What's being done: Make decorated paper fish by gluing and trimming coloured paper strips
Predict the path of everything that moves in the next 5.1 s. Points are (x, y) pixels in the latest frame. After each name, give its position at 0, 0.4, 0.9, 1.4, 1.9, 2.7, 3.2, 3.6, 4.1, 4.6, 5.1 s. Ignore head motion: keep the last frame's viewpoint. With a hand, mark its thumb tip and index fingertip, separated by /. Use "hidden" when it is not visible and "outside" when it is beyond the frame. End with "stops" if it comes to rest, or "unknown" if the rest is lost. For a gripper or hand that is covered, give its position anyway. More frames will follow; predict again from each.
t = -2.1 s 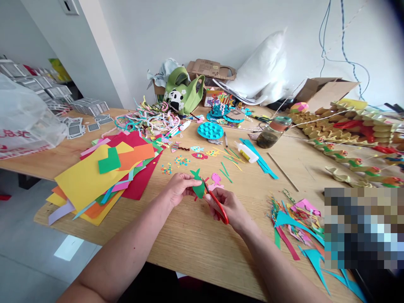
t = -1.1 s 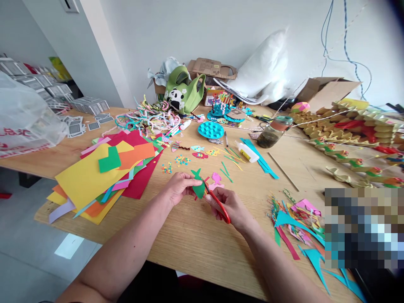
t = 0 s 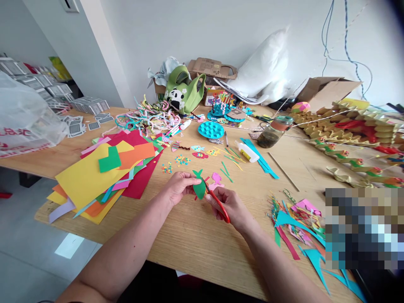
green paper fish with red and yellow stripes: (199, 187) (200, 188) (200, 188) (199, 188) (190, 174) (210, 182) (214, 181) (217, 181) (209, 194) (206, 191) (208, 189)
red-handled scissors: (217, 202) (217, 202) (217, 202) (216, 202) (209, 213) (202, 222) stops
left hand: (204, 182)/(202, 184) (204, 182)/(202, 185) (204, 183)/(201, 184) (204, 183)/(200, 185) (193, 169)/(188, 170) (206, 183)/(216, 181) (207, 188)/(222, 188) (206, 188)/(224, 186) (212, 187)/(210, 176) stops
right hand: (202, 198)/(212, 202) (202, 199)/(213, 202) (202, 199)/(214, 203) (203, 200)/(214, 203) (204, 212)/(211, 212) (227, 180)/(209, 191) (222, 184)/(219, 189) (224, 182)/(221, 190) (211, 192)/(213, 201) (210, 192)/(213, 199) (213, 189)/(215, 196)

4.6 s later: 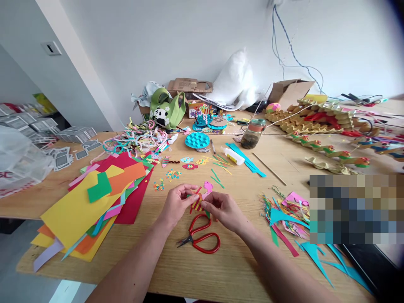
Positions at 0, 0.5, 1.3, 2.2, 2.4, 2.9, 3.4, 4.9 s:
green paper fish with red and yellow stripes: (197, 203) (199, 200) (198, 199) (199, 193) (205, 183) (196, 156) (182, 153) (184, 153)
left hand: (200, 196)/(198, 188) (202, 196)/(198, 186) (207, 207)/(205, 191) (194, 188)/(190, 178) (188, 182)/(184, 176) (200, 175)/(201, 173) (192, 175)/(195, 173) (191, 174)/(193, 172)
right hand: (200, 203)/(205, 209) (203, 199)/(207, 206) (203, 196)/(207, 205) (205, 190)/(207, 196) (212, 183)/(213, 189) (201, 157)/(202, 159) (188, 151)/(187, 152) (227, 168)/(224, 164)

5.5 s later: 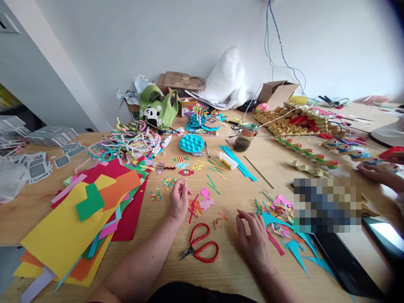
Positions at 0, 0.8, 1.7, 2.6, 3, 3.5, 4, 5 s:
left hand: (187, 182)/(187, 179) (176, 180)/(177, 175) (184, 182)/(183, 178) (185, 182)/(184, 177) (188, 204)/(199, 198) (185, 207)/(195, 205) (185, 206)/(195, 204) (205, 202)/(207, 196)
right hand: (239, 219)/(237, 211) (217, 197)/(209, 193) (216, 206)/(214, 206) (207, 193)/(205, 190) (211, 204)/(202, 201) (216, 203)/(211, 198) (217, 204)/(216, 204) (217, 204)/(217, 206)

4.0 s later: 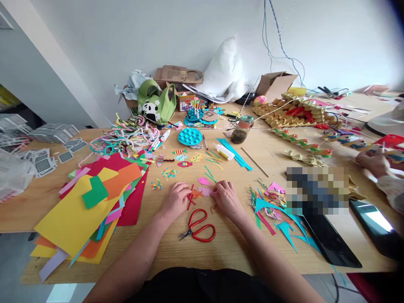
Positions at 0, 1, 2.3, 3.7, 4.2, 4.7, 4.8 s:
light pink paper fish: (206, 192) (206, 192) (195, 166) (199, 168) (202, 170) stops
green paper strip: (209, 172) (209, 172) hidden (199, 176) stops
left hand: (184, 195)/(193, 193) (203, 190)/(205, 185) (195, 169)/(191, 167) (198, 170)/(198, 169) (202, 172)/(202, 169) stops
right hand: (214, 192)/(214, 193) (214, 192)/(214, 194) (218, 180)/(217, 182) (200, 177)/(203, 183) stops

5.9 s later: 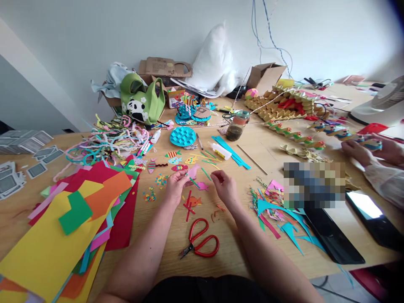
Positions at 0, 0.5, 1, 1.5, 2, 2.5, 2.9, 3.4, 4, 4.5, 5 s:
light pink paper fish: (192, 173) (193, 171) (194, 172) (195, 174) (199, 174) (198, 175) (198, 174) (191, 172) (182, 167) stops
yellow paper strip: hidden (214, 161) (215, 162) (209, 175) (199, 183) (197, 182) (196, 182) (211, 180) (217, 181) (221, 181) (221, 181)
left hand: (192, 176)/(190, 172) (193, 176)/(191, 172) (193, 177)/(191, 172) (194, 177)/(193, 173) (197, 178)/(196, 174) (197, 179)/(197, 174) (196, 179)/(196, 173) (191, 176)/(190, 170) (181, 170)/(177, 168) stops
right hand: (212, 175)/(211, 178) (217, 167)/(218, 167) (221, 168)/(218, 168) (210, 174)/(213, 182) (202, 183)/(206, 189) (200, 183)/(204, 189) (198, 184)/(201, 188) (211, 184)/(218, 189) (205, 191)/(209, 190) (200, 200)/(201, 201) (204, 191)/(204, 196)

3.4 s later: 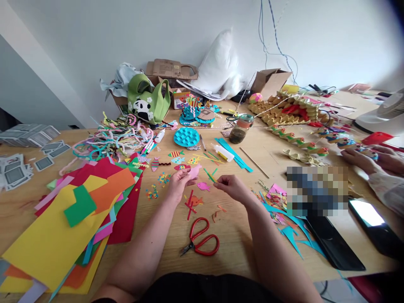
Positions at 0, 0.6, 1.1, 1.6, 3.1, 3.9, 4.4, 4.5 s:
light pink paper fish: (194, 172) (185, 167) (185, 168) (186, 169) (190, 170) (187, 170) (191, 172) (192, 173)
glue bottle with yellow label: (223, 153) (223, 153) (223, 153) (223, 153) (217, 165) (206, 179) (210, 178) (212, 178)
yellow paper strip: (213, 181) (219, 182) (223, 183) (223, 183) (223, 183) hidden hidden hidden
orange paper fish: (196, 201) (196, 201) (195, 202) (197, 193) (208, 195) stops
left hand: (194, 176)/(192, 170) (184, 170)/(180, 168) (186, 171)/(182, 167) (185, 171)/(182, 168) (189, 175)/(188, 170) (189, 172)/(187, 169) (193, 173)/(190, 171) (195, 174)/(192, 171)
right hand: (213, 184)/(220, 190) (207, 192)/(210, 191) (202, 200)/(202, 201) (205, 191)/(205, 196) (217, 171)/(217, 163) (210, 185)/(207, 175) (209, 182)/(217, 168) (210, 182)/(219, 169)

